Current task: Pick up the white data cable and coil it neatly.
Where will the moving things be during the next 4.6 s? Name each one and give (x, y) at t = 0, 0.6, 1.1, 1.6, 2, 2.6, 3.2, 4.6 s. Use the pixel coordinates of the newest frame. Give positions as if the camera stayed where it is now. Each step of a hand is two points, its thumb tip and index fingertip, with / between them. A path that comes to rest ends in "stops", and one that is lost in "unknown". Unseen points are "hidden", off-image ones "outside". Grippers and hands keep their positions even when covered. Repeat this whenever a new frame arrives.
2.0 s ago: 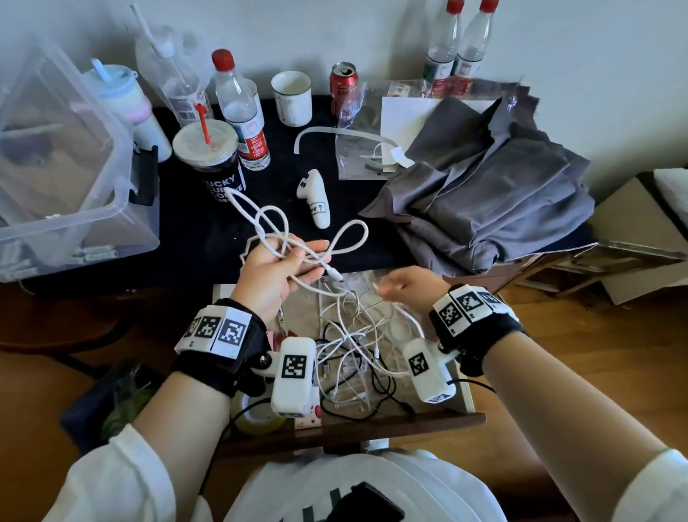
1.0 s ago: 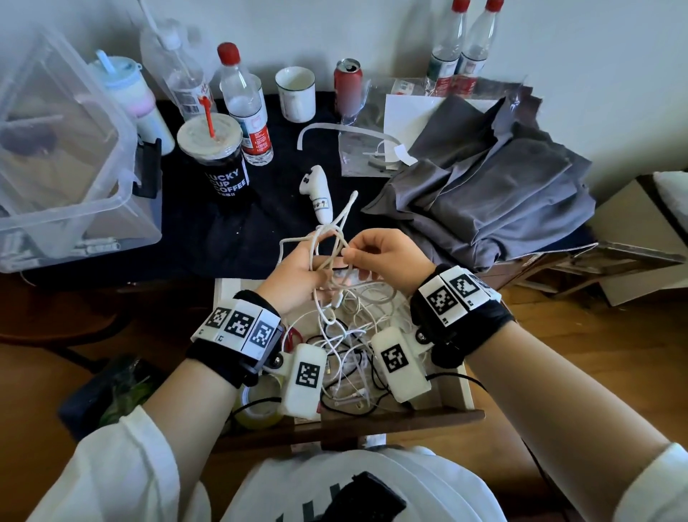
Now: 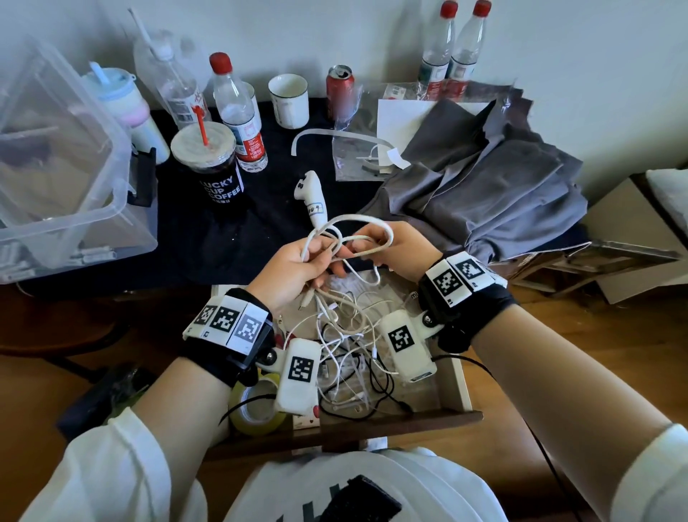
white data cable: (335, 245) (320, 259) (329, 258) (306, 255) (294, 247) (320, 263) (323, 274) (313, 284)
left hand: (330, 253)/(348, 256) (314, 261)/(330, 275) (311, 223)/(346, 268) (286, 228)/(318, 236) (258, 227)/(275, 227) (325, 274)/(324, 237) (311, 272)/(313, 233) (312, 300)/(317, 304)
right hand: (352, 242)/(349, 247) (409, 198)/(400, 216) (355, 262)/(334, 231) (361, 232)/(389, 259) (375, 266)/(400, 296) (338, 260)/(354, 269) (339, 277)/(341, 273) (384, 194)/(388, 226)

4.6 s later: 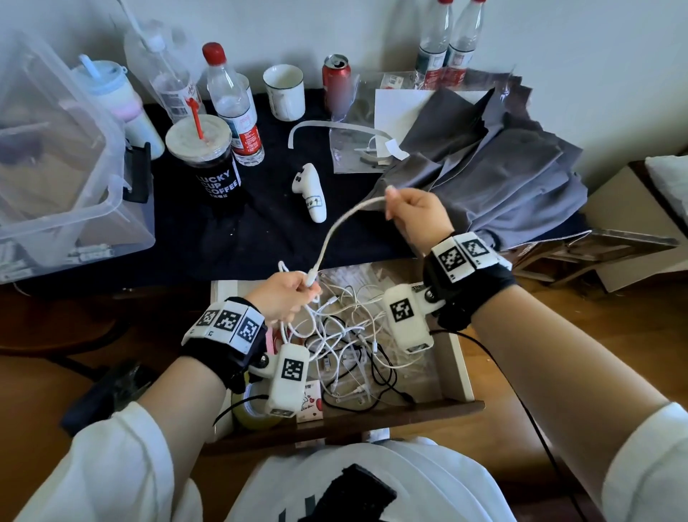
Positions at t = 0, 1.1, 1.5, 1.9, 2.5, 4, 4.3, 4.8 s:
white data cable: (314, 278) (351, 208) (323, 255) (318, 254) (330, 245) (314, 231) (328, 251) (321, 239)
left hand: (313, 294)/(318, 298) (322, 229)/(321, 266) (318, 201)/(333, 188) (327, 228)/(345, 218) (334, 211)/(344, 252) (322, 218)/(328, 197) (336, 233)/(349, 250) (330, 197)/(362, 189)
right hand: (384, 186)/(388, 217) (379, 195)/(369, 211) (330, 266)/(310, 260) (327, 259)/(332, 265) (340, 227)/(336, 228) (319, 262)/(328, 271) (333, 236)/(342, 231) (341, 225)/(338, 239)

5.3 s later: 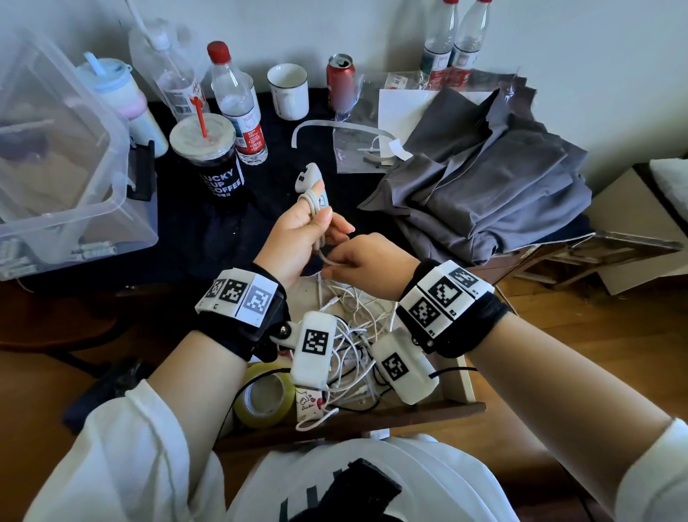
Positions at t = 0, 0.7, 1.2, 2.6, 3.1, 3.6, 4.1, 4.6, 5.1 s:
white data cable: (317, 221) (334, 223) (315, 220) (319, 227) (329, 249) (327, 224) (318, 256) (318, 250) (313, 235)
left hand: (326, 210)/(324, 184) (325, 198)/(367, 233) (319, 188)/(334, 178) (331, 201)/(343, 209) (345, 206)/(355, 270) (311, 168)/(330, 174) (336, 228)/(338, 248) (348, 267)/(333, 274) (335, 232)/(326, 253)
right hand: (321, 268)/(340, 278) (354, 204)/(347, 212) (316, 267)/(312, 270) (321, 269)/(317, 270) (334, 235)/(347, 236) (340, 266)/(334, 271) (332, 268)/(326, 267) (370, 244)/(367, 243) (344, 251)/(351, 259)

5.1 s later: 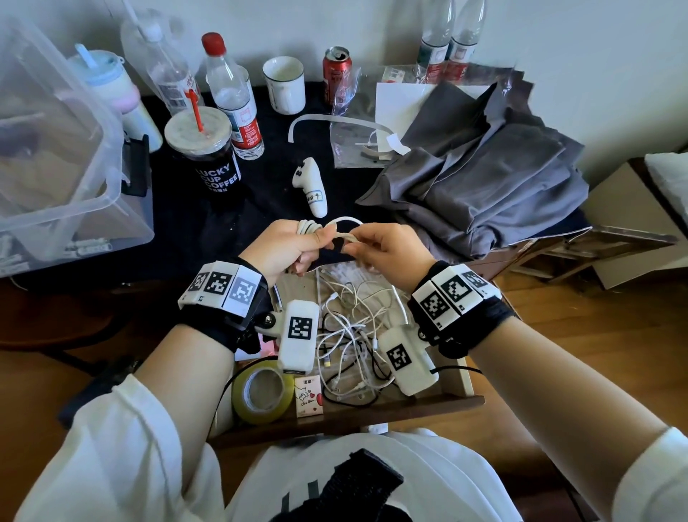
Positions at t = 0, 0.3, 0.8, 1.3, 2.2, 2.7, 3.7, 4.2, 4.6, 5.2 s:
white data cable: (312, 229) (303, 226) (312, 228) (308, 230) (302, 230) (312, 232) (280, 227) (344, 248) (318, 222) (331, 256)
left hand: (335, 226)/(326, 248) (334, 229)/(315, 241) (328, 218)/(332, 238) (331, 229)/(332, 242) (325, 232)/(330, 244) (333, 233)/(336, 249) (301, 221)/(311, 232) (343, 221)/(340, 250) (326, 187)/(336, 186) (336, 211)/(354, 274)
right hand: (344, 246)/(351, 254) (355, 235)/(351, 243) (362, 221)/(383, 223) (342, 242)/(342, 248) (346, 234)/(348, 244) (351, 237)/(350, 221) (364, 207)/(387, 247) (376, 208)/(373, 228) (324, 265)/(332, 281) (345, 231)/(349, 234)

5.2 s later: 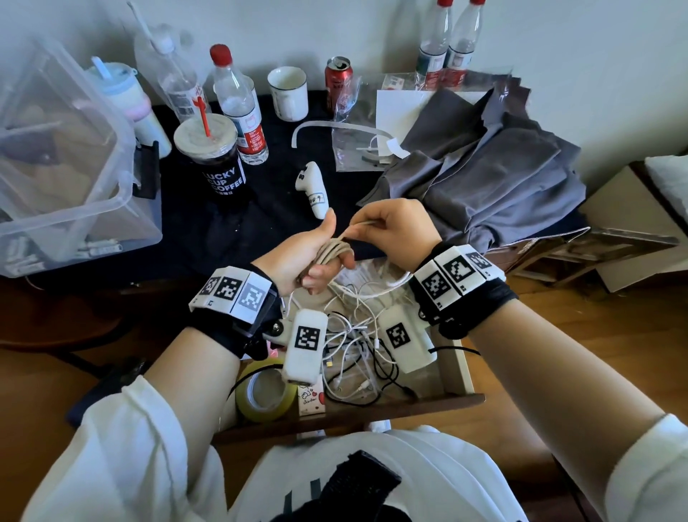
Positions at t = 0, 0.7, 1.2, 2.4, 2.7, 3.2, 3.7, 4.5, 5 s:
white data cable: (331, 252) (320, 217) (306, 214) (342, 235) (323, 220) (327, 261) (324, 215) (327, 248) (317, 219)
left hand: (336, 208)/(353, 268) (311, 178)/(335, 178) (320, 208)/(328, 216) (343, 211)/(348, 241) (326, 184)/(342, 189) (336, 216)/(347, 264) (306, 173)/(342, 204) (324, 211)/(336, 250) (317, 190)/(334, 184)
right hand: (344, 228)/(348, 231) (331, 267)/(330, 272) (331, 261)/(336, 269) (362, 225)/(356, 239) (330, 257)/(326, 273) (337, 251)/(341, 255) (359, 237)/(350, 251) (365, 223)/(363, 238) (322, 271)/(332, 276)

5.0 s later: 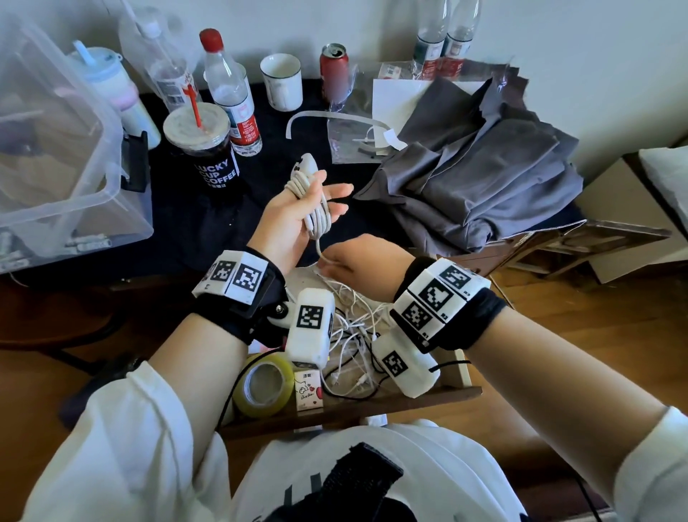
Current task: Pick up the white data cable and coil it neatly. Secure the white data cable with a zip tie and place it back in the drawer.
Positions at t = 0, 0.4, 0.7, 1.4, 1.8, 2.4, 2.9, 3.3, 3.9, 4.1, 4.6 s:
white data cable: (315, 213) (330, 237) (337, 227) (347, 241) (348, 244) (355, 246) (355, 248) (354, 242) (354, 265) (328, 301) (287, 327)
left hand: (314, 183)/(332, 177) (319, 187)/(362, 230) (321, 173)/(361, 236) (309, 176)/(339, 237) (307, 176)/(343, 236) (340, 185)/(368, 221) (351, 210)/(397, 234) (377, 275)/(368, 270) (371, 297)/(368, 290) (343, 318)/(336, 324) (306, 338)/(295, 346)
right hand: (320, 267)/(330, 271) (332, 230)/(337, 225) (323, 221)/(332, 206) (315, 216)/(345, 239) (318, 214)/(344, 236) (327, 214)/(332, 233) (335, 224)/(350, 234) (333, 220)/(346, 228) (335, 261)/(355, 262) (333, 293)/(344, 299) (375, 358)/(375, 355)

